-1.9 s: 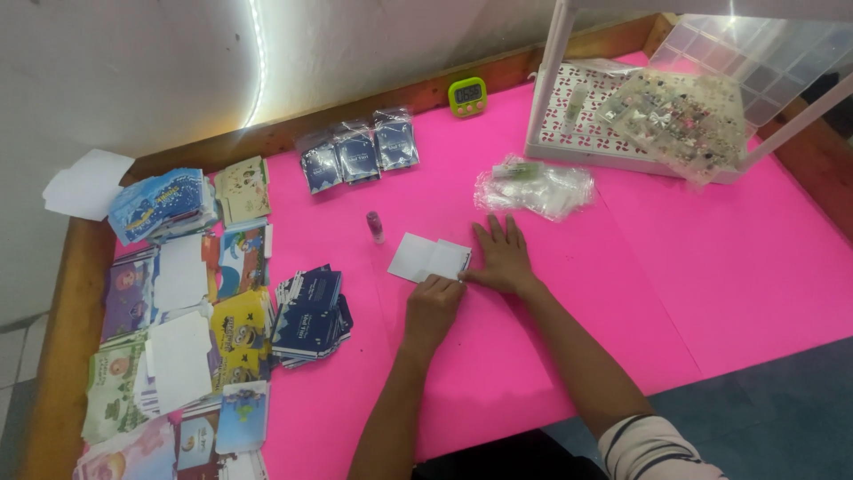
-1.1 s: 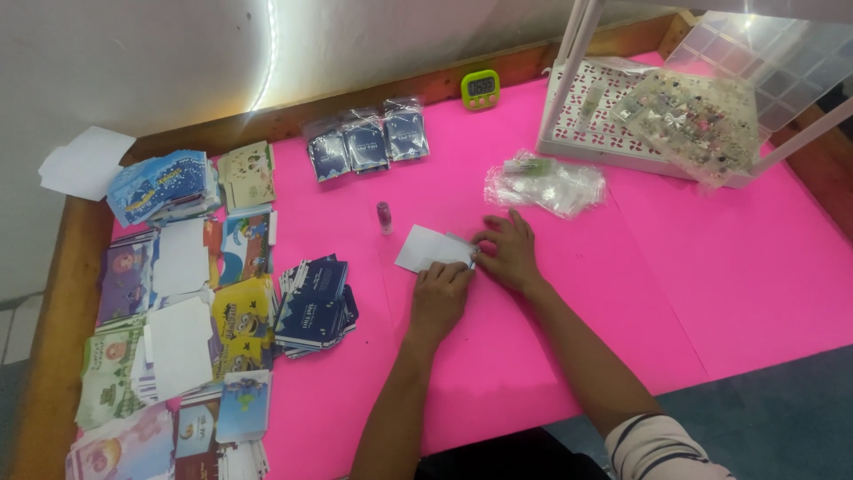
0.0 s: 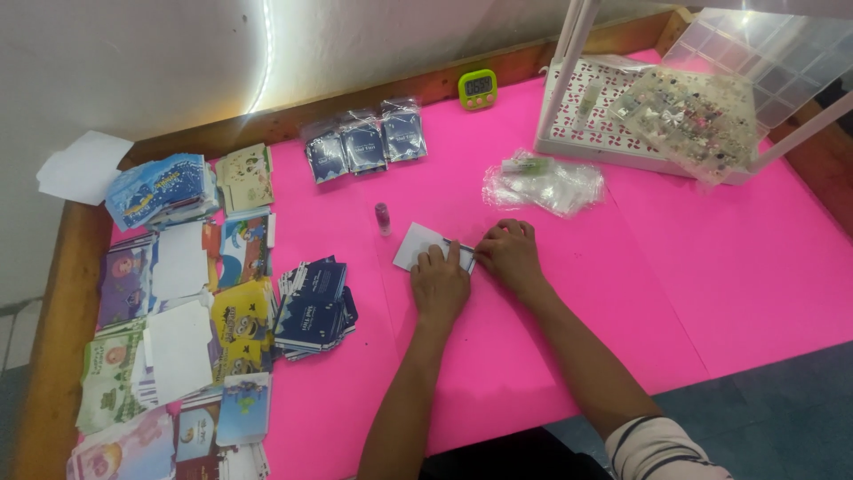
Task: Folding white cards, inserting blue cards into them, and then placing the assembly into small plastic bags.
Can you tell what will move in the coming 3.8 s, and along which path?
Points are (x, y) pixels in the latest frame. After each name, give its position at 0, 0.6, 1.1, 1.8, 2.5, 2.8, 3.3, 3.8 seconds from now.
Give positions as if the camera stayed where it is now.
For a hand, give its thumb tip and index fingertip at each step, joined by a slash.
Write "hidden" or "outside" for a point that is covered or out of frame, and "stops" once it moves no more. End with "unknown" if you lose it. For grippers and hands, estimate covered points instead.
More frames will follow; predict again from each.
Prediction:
navy blue folding card with white inside: (433, 249) (433, 250) (433, 250) (439, 258) (463, 267) stops
left hand: (455, 267)/(453, 246) (455, 265)/(446, 244) (451, 265)/(440, 240) (429, 253)/(409, 231) (473, 288)/(464, 246) (452, 272)/(462, 250) (444, 265)/(452, 250) (451, 268)/(452, 249)
right hand: (478, 255)/(481, 252) (473, 259)/(475, 259) (470, 266)/(467, 258) (459, 277)/(466, 255) (487, 254)/(472, 242) (483, 256)/(471, 251) (475, 257)/(471, 249) (473, 257)/(470, 249)

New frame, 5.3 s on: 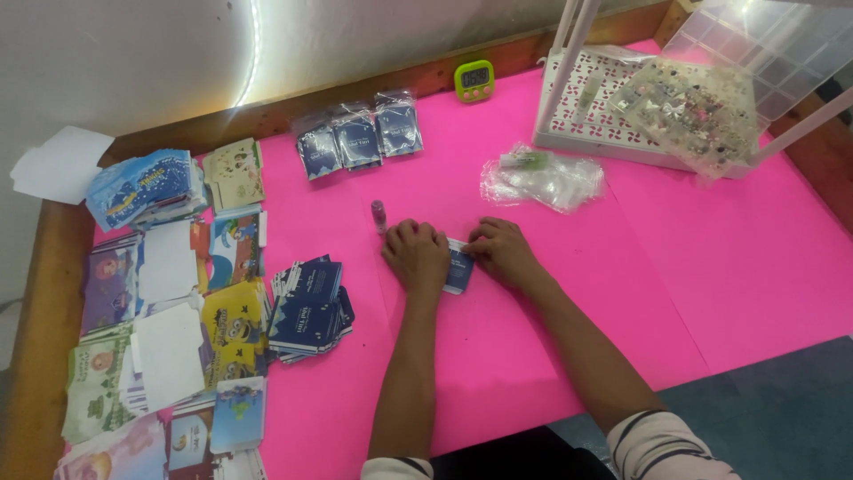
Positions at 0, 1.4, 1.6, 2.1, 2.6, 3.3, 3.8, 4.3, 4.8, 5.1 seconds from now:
navy blue folding card with white inside: (456, 267) (452, 268) (453, 272) (450, 236) (444, 235) (447, 252) (447, 249) (453, 234) (456, 230) (446, 245)
left hand: (438, 236)/(430, 241) (439, 263)/(429, 260) (437, 259)/(431, 256) (433, 254)/(422, 235) (444, 261)/(406, 223) (428, 253)/(429, 258) (435, 255)/(422, 236) (439, 258)/(433, 243) (446, 260)/(440, 255) (441, 258)/(433, 247)
right hand: (472, 254)/(464, 250) (467, 261)/(458, 241) (465, 264)/(453, 244) (472, 240)/(469, 238) (473, 234)/(464, 224) (464, 251)/(461, 249) (466, 243)/(462, 241) (466, 236)/(465, 236) (471, 232)/(469, 233) (465, 243)/(461, 241)

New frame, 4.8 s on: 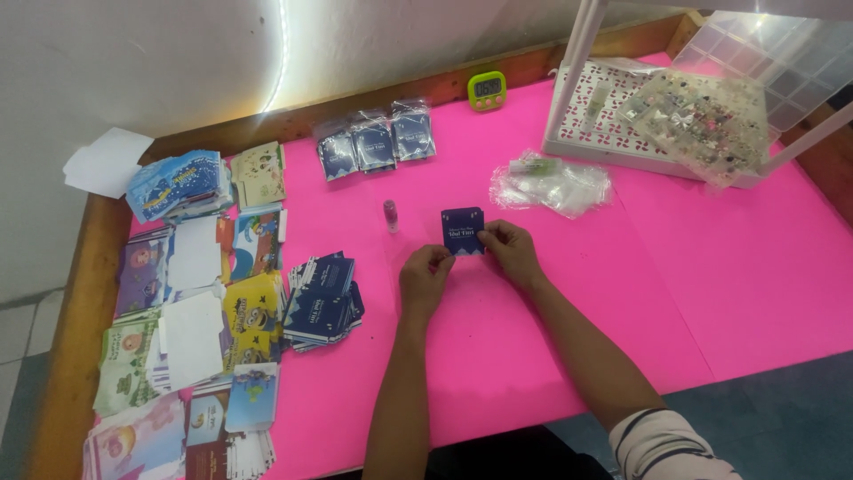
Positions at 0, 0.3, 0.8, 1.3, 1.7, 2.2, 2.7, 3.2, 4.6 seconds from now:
navy blue folding card with white inside: (462, 231) (452, 245) (452, 246) (450, 246) (444, 248) (437, 244) (444, 252) (434, 249) (436, 246)
small clear plastic bag: hidden hidden hidden hidden (502, 232) (450, 266) (458, 276) (468, 282) (463, 288)
left hand: (452, 259)/(447, 254) (447, 257)/(440, 247) (444, 258)/(421, 224) (444, 259)/(422, 224) (444, 257)/(452, 251) (439, 248)/(443, 253) (455, 261)/(456, 253) (441, 255)/(442, 255) (447, 255)/(447, 252)
right hand: (477, 233)/(475, 234) (471, 244)/(467, 241) (550, 205)/(556, 194) (558, 199)/(557, 199) (500, 220)/(500, 217) (439, 271)/(440, 267) (461, 252)/(462, 224) (463, 252)/(462, 249) (458, 262)/(458, 248)

